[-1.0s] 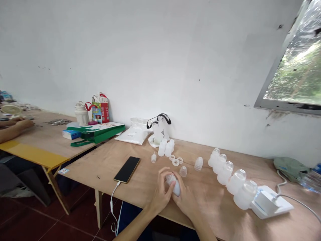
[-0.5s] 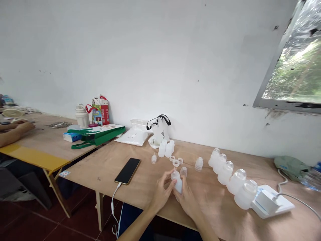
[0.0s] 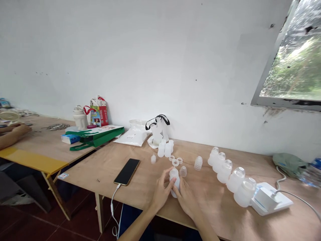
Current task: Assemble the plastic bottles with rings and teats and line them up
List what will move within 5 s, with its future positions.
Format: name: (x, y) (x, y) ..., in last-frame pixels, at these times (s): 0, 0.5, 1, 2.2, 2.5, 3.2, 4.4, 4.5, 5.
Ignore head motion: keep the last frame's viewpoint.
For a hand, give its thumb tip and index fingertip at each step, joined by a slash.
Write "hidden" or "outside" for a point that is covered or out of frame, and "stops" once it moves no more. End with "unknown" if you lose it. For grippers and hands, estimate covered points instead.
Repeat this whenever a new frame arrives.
capped translucent baby bottle: (175, 182) (174, 181) (174, 180) (179, 186) (179, 187) (180, 189) stops
left hand: (175, 178)/(174, 169) (174, 177)/(172, 168) (176, 180)/(176, 171) (180, 195)/(179, 188) (180, 194)/(177, 190) (180, 198)/(180, 190) (182, 197)/(181, 189) stops

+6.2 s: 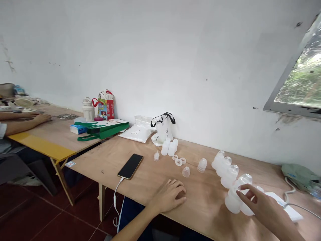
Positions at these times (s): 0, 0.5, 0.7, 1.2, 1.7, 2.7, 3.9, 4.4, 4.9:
capped translucent baby bottle: (236, 199) (234, 194) stops
left hand: (186, 201)/(186, 197) (186, 201)/(187, 197) (186, 201)/(186, 197) (186, 200)/(187, 197) (183, 198)/(185, 195) (172, 194)/(181, 185) stops
right hand: (236, 191)/(238, 194) (240, 187)/(239, 188) (239, 188)/(237, 187) (240, 187)/(238, 183) (191, 187)/(186, 184) (177, 190)/(171, 185) stops

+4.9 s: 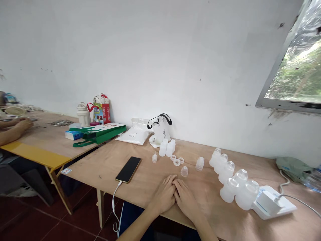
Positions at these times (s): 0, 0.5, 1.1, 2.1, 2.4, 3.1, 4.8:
open translucent bottle body: (162, 149) (162, 149) (162, 149) (162, 149) (162, 149) (159, 145) (167, 174)
open translucent bottle body: (169, 150) (169, 150) (169, 150) (169, 150) (169, 150) (166, 145) (174, 168)
left hand: (171, 195)/(180, 184) (166, 179)/(163, 167) (163, 180)/(158, 158) (156, 158)/(159, 154) (156, 157)/(160, 154) (155, 157)/(159, 152) (161, 170)/(164, 171)
right hand: (176, 190)/(169, 186) (172, 191)/(166, 180) (172, 191)/(166, 186) (172, 189)/(167, 179) (170, 157)/(170, 144) (163, 148)/(164, 146) unknown

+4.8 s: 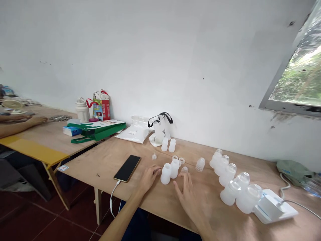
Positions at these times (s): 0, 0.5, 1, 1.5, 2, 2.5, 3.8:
left hand: (161, 170)/(164, 171) (161, 170)/(164, 174) (160, 168)/(162, 170) (161, 169)/(162, 171) (163, 170)/(163, 176) (161, 175)/(164, 178) (159, 178)/(165, 177)

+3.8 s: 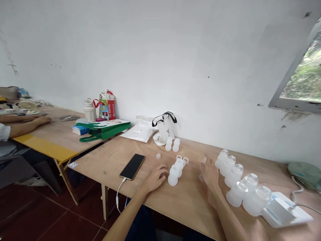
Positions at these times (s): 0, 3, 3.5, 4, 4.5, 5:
left hand: (163, 177)/(169, 176) (177, 166)/(177, 170) (169, 173)/(175, 169) unknown
right hand: (204, 162)/(205, 155) (175, 192)/(172, 193) (174, 192)/(172, 194) (177, 192)/(172, 193) (195, 177)/(193, 181) (194, 178)/(196, 189)

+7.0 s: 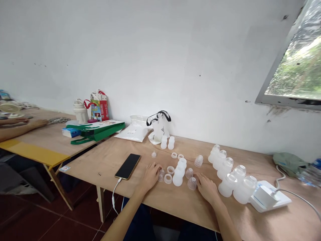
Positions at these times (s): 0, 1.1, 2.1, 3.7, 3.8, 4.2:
white screw ring: (168, 179) (169, 179) (166, 171) (171, 172) (171, 173) (170, 176)
clear silicone teat: (161, 178) (161, 178) (161, 178) hidden (177, 183) (170, 180)
left hand: (157, 170)/(162, 170) (170, 178)/(170, 177) (169, 170)/(164, 175) (170, 173)/(172, 172) (171, 174)/(174, 170) (171, 174)/(176, 174)
right hand: (198, 179)/(194, 178) (198, 179)/(193, 178) (180, 185)/(172, 183) unknown

